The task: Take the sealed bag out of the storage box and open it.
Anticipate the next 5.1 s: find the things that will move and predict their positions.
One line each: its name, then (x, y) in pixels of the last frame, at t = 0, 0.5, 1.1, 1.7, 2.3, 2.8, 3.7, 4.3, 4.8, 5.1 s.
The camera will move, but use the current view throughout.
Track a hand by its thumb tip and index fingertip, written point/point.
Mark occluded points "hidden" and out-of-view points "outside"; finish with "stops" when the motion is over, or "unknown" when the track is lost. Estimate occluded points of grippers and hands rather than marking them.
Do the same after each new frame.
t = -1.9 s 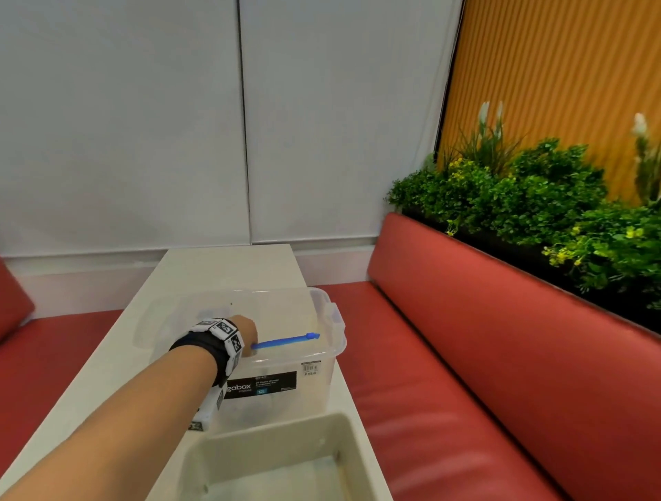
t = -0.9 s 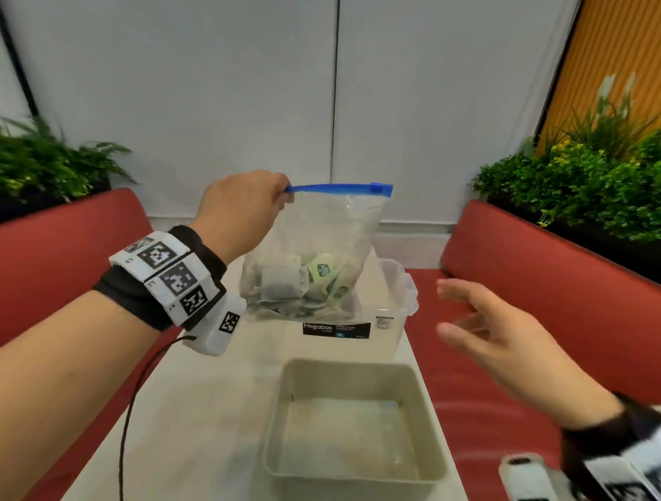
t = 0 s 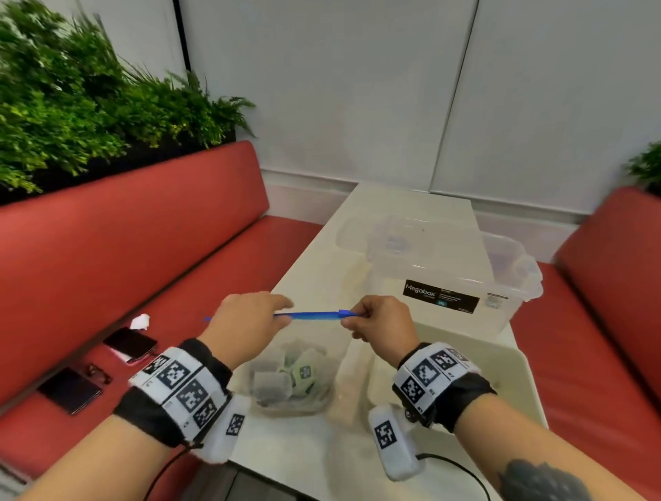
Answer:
clear zip bag with blue seal: (291, 365) (311, 368) (324, 361) (328, 371) (322, 366) (301, 350) (307, 346) (298, 343) (295, 346) (297, 350)
left hand: (289, 312)/(295, 300) (342, 304)/(333, 305) (285, 313)/(284, 311) (327, 320)/(333, 322) (296, 307)/(306, 323) (273, 308)/(287, 300) (283, 325)/(294, 323) (283, 327)/(286, 311) (271, 313)/(278, 302) (278, 316)/(283, 325)
right hand: (342, 322)/(347, 323) (365, 322)/(363, 326) (385, 315)/(382, 318) (362, 294)/(374, 301) (354, 322)/(348, 331) (336, 337)/(331, 346) (352, 332)/(342, 333) (314, 334)/(327, 318) (336, 314)/(345, 307) (333, 315)/(331, 320)

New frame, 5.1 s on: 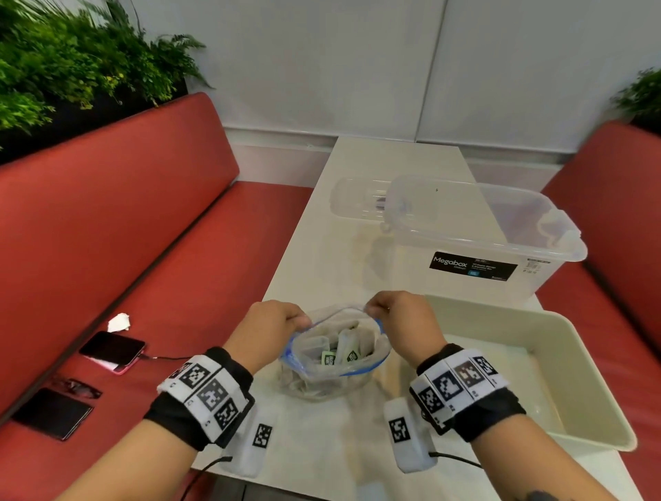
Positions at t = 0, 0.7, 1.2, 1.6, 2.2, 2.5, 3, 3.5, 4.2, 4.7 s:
clear zip bag with blue seal: (333, 353) (330, 366) (329, 356) (327, 363) (328, 361) (334, 372) (336, 376) (333, 380) (318, 370) (331, 364)
left hand: (303, 317)/(311, 326) (290, 315)/(286, 334) (287, 312)/(291, 316) (322, 339)/(298, 336) (296, 333)/(310, 325) (315, 324)/(324, 320) (319, 341)/(314, 342) (313, 328)/(325, 341) (291, 341)/(286, 331) (328, 375)/(328, 365)
right hand: (368, 307)/(365, 312) (372, 316)/(372, 312) (368, 344)/(364, 336) (350, 386)/(355, 384) (356, 345)/(355, 350) (347, 330)/(366, 311) (360, 316)/(356, 338) (363, 334)/(358, 344) (360, 332)/(360, 327) (369, 350)/(370, 312)

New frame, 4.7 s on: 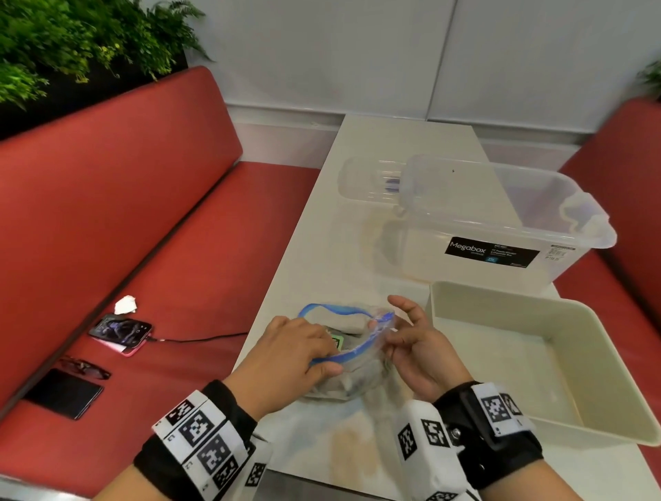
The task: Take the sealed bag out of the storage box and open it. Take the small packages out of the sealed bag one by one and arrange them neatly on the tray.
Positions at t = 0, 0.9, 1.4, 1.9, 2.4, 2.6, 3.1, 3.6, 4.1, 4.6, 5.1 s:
clear zip bag with blue seal: (346, 353) (339, 361) (341, 356) (358, 338) (361, 340) (365, 340) (372, 364) (372, 350) stops
tea bag with green tag: hidden hidden hidden hidden hidden hidden hidden hidden (425, 276) (504, 291) (532, 314)
tea bag with green tag: hidden hidden hidden hidden hidden hidden (374, 325) (385, 288) (403, 281) (503, 326) (546, 364)
tea bag with green tag: hidden hidden hidden hidden hidden hidden (364, 345) (365, 299) (380, 293) (470, 322) (516, 361)
left hand: (344, 366)/(342, 353) (329, 343)/(333, 333) (318, 378)/(317, 328) (328, 351)/(334, 323) (344, 365)/(343, 322) (351, 378)/(356, 332) (353, 361)/(347, 306) (372, 311)/(353, 283) (397, 301)/(399, 291) (476, 338)/(495, 301) (516, 369)/(540, 333)
right hand: (384, 338)/(386, 300) (344, 331)/(355, 340) (362, 382)/(367, 320) (387, 344)/(377, 286) (356, 340)/(380, 354) (344, 354)/(359, 354) (379, 333)/(400, 333) (378, 301)/(389, 305) (426, 286)/(428, 279) (506, 281)/(507, 277) (533, 304)/(541, 313)

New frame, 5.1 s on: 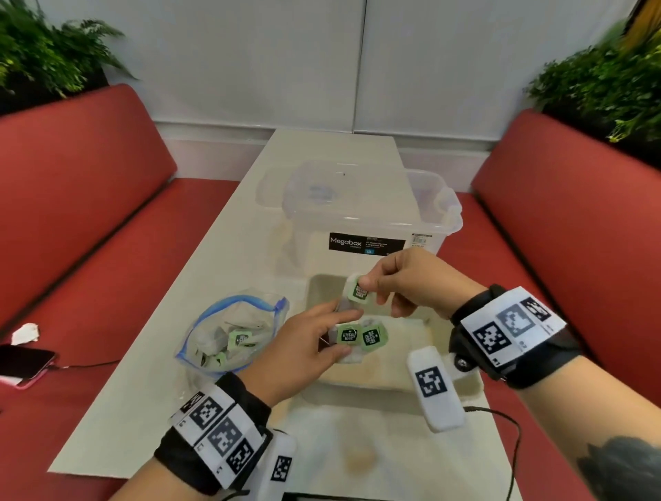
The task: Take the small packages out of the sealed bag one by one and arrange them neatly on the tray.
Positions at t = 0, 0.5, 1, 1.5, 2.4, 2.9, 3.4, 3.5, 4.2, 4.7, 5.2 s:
tea bag with green tag: (355, 292) (347, 286) (339, 302) (318, 308) (315, 305) (316, 306) (317, 308) (317, 307) (315, 301) stops
tea bag with green tag: (373, 337) (342, 364) (326, 404) (324, 408) (321, 407) (322, 409) (320, 407) (320, 408) (320, 387) (300, 312) (330, 293)
tea bag with green tag: (348, 337) (319, 364) (308, 402) (304, 405) (300, 404) (300, 405) (299, 404) (299, 403) (295, 385) (276, 317) (281, 332)
left hand: (350, 345)/(366, 309) (322, 374)/(342, 341) (311, 406)/(334, 372) (307, 409)/(331, 379) (306, 411)/(330, 375) (304, 412)/(328, 377) (304, 410)/(328, 375) (304, 412)/(328, 374) (301, 396)/(319, 361) (283, 331)/(284, 301) (287, 349)/(292, 317)
right hand: (356, 283)/(363, 291) (357, 278)/(360, 273) (344, 295)/(342, 294) (325, 292)/(325, 293) (325, 289)/(330, 291) (334, 317)/(320, 321) (331, 316)/(321, 318) (334, 317)/(321, 318) (324, 311)/(317, 309) (298, 308)/(300, 300) (329, 287)/(328, 282)

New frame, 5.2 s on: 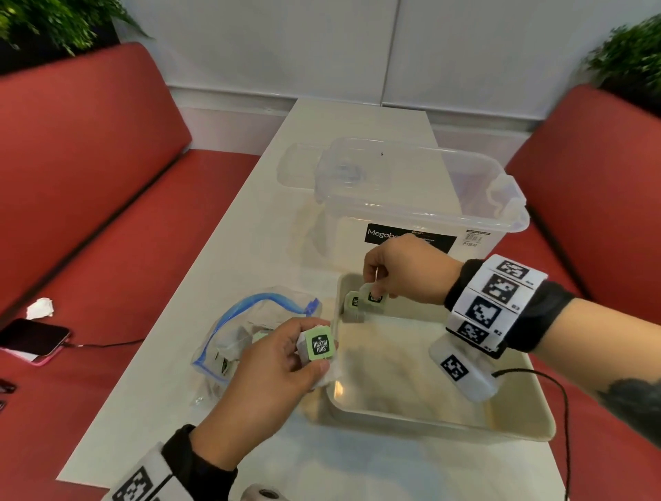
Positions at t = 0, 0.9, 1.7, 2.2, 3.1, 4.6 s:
tea bag with green tag: (372, 297) (351, 309) (351, 314) (352, 320) (352, 320) hidden
tea bag with green tag: (319, 346) (330, 352) (324, 307) (328, 311) (356, 305) (348, 300)
left hand: (324, 366)/(332, 330) (330, 371)/(334, 358) (325, 313)/(311, 277) (331, 320)/(328, 302) (337, 347)/(335, 319) (356, 412)/(366, 400)
right hand: (370, 290)/(369, 285) (355, 292)/(356, 291) (324, 308)/(324, 303) (328, 296)/(330, 293) (357, 298)/(361, 294) (360, 336)/(343, 334)

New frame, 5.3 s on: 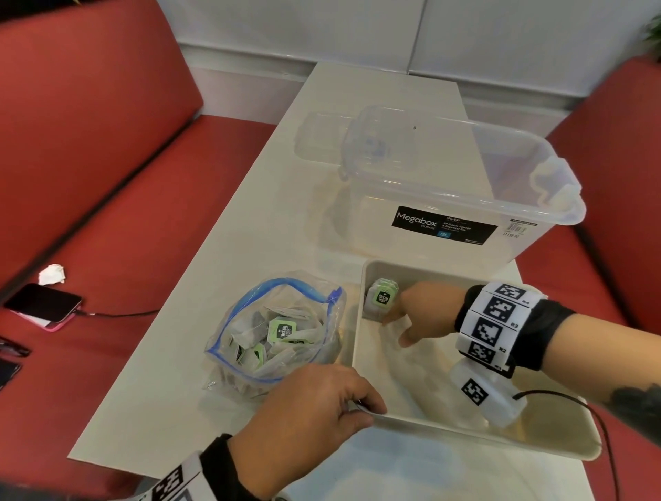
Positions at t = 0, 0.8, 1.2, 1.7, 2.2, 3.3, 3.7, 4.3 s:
tea bag with green tag: hidden hidden hidden hidden (325, 303) (368, 279) (378, 272) (380, 299)
white tea bag: hidden hidden hidden hidden (326, 326) (342, 340) (348, 340) (365, 361)
left hand: (383, 414)/(396, 404) (386, 417)/(399, 397) (270, 316)/(301, 305) (276, 305)/(293, 301) (310, 293)/(337, 277) (338, 313)/(370, 311) (331, 307)/(373, 308) (358, 328)/(403, 300)
right hand: (395, 341)/(377, 317) (394, 342)/(378, 316) (391, 326)/(383, 300) (391, 335)/(378, 304) (334, 298)/(319, 277) (370, 287)/(358, 251) (387, 265)/(396, 262) (380, 288)/(381, 286)

